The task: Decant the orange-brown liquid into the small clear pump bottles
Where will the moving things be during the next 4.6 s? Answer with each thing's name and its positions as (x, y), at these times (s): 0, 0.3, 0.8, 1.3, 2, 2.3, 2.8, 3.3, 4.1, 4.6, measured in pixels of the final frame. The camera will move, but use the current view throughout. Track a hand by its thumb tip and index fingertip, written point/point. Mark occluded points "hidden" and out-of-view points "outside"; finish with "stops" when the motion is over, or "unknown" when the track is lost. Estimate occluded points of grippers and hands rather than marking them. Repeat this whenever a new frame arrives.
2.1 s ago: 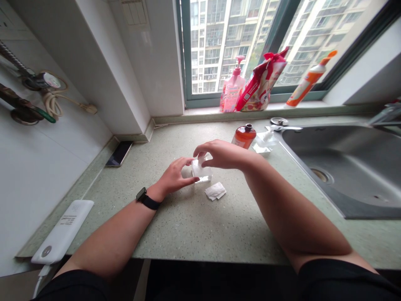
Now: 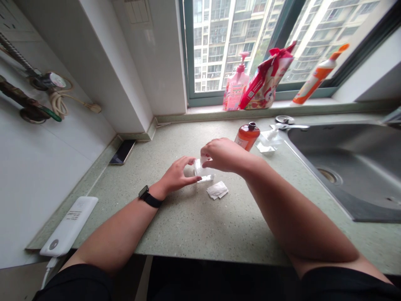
right hand: (205, 164)/(205, 162) (209, 164)/(200, 164) (199, 165)/(208, 163) (206, 166)/(206, 164) (206, 166)/(201, 163) (200, 168)/(205, 161) (205, 168)/(203, 163) (209, 168)/(196, 160) (208, 166)/(199, 163) (204, 170)/(202, 160)

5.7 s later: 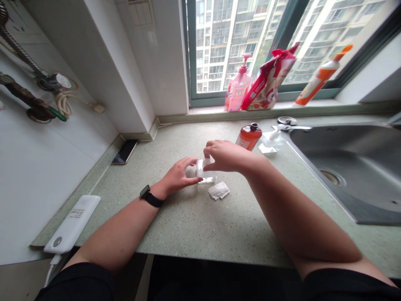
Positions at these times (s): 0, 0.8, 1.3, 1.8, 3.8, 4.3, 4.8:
small clear square bottle: (206, 172) (206, 172) (203, 170) (194, 163) hidden (283, 156) (282, 156)
white pump head with tube: (207, 161) (208, 161) (206, 160) (201, 156) hidden (292, 146) (288, 146)
left hand: (204, 180)/(201, 163) (204, 180)/(201, 163) (204, 179)/(196, 165) (198, 170)/(190, 158) (199, 168)/(195, 161) stops
right hand: (205, 169)/(207, 163) (207, 168)/(203, 164) (206, 165)/(204, 163) (203, 168)/(196, 155) unknown

